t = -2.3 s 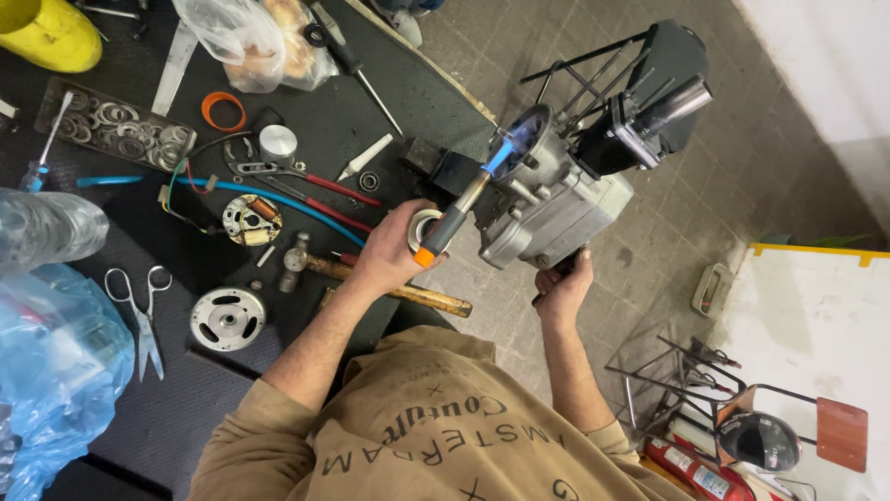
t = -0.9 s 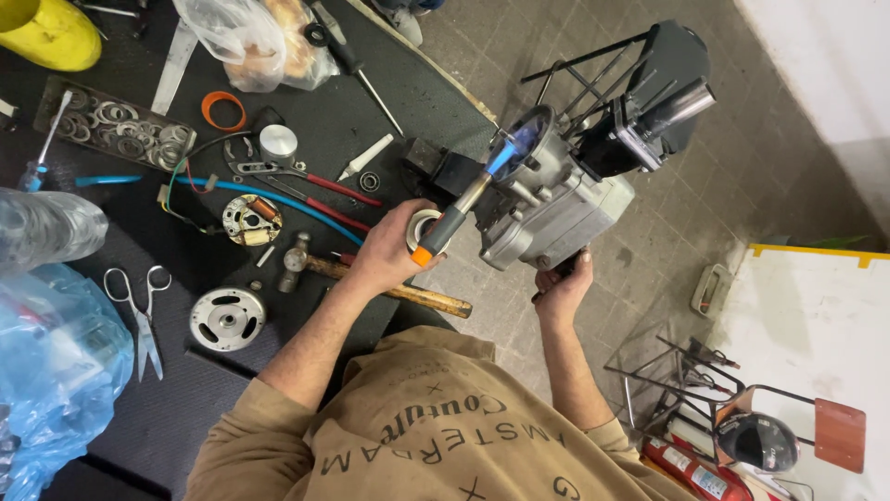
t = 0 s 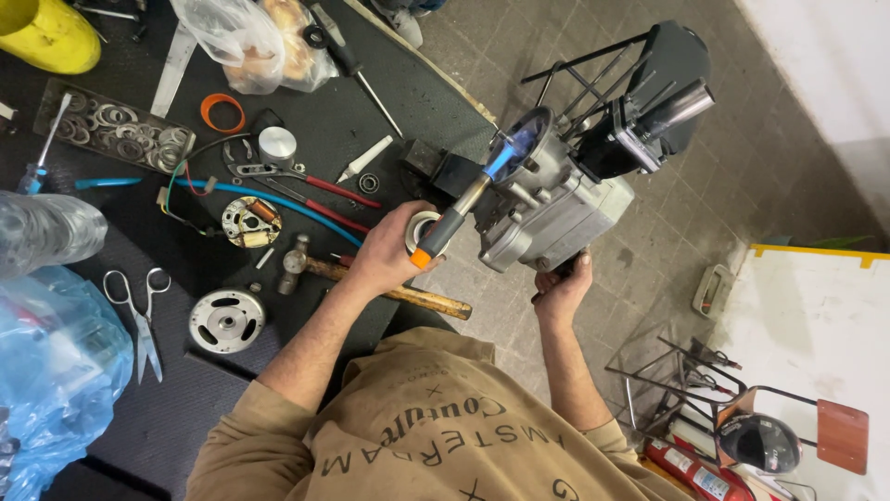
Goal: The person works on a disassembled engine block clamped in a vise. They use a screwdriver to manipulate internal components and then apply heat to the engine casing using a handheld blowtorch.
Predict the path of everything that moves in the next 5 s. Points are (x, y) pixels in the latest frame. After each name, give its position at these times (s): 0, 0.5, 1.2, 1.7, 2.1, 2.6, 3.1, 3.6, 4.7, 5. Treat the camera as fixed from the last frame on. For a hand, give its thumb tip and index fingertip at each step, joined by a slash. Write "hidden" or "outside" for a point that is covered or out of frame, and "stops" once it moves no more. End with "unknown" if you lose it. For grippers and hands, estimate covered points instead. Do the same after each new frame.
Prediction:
handheld gas blowtorch: (434, 235) (432, 234) (434, 234) (432, 235) (435, 233) (436, 235) (446, 227) stops
black kick-start lever: (556, 273) (556, 272) (560, 282) (556, 277) (557, 276) (561, 274) (566, 281) (569, 277) (563, 287) (571, 309)
right hand: (590, 254)/(563, 257) (589, 254)/(564, 249) (591, 246)/(569, 270) (589, 248)/(568, 266) (589, 251)/(565, 264) (589, 253)/(564, 264) (599, 245)/(571, 261) (602, 242)/(566, 235) (605, 250)/(577, 250) (616, 209)/(619, 199)

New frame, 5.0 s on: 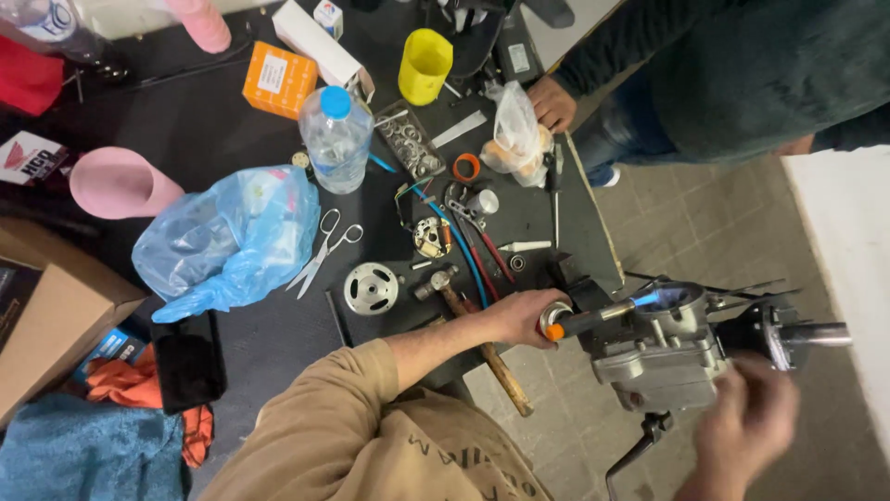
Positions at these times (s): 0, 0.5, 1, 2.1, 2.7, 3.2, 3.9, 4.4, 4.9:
black kick-start lever: (634, 451) (634, 451) (634, 451) (634, 451) (634, 451) (627, 455) (642, 435) (641, 429) (639, 428)
yellow plastic cup: (424, 65) (424, 65) (416, 87) (672, 177) (860, 256) hidden hidden hidden hidden
right hand: (735, 374)/(740, 369) (429, 115)/(439, 56) (446, 138)/(436, 111) (708, 171)/(708, 166) (836, 272)/(840, 270) (638, 446)/(627, 437) (655, 438)/(624, 439) (652, 437)/(622, 433) (648, 436)/(620, 432)

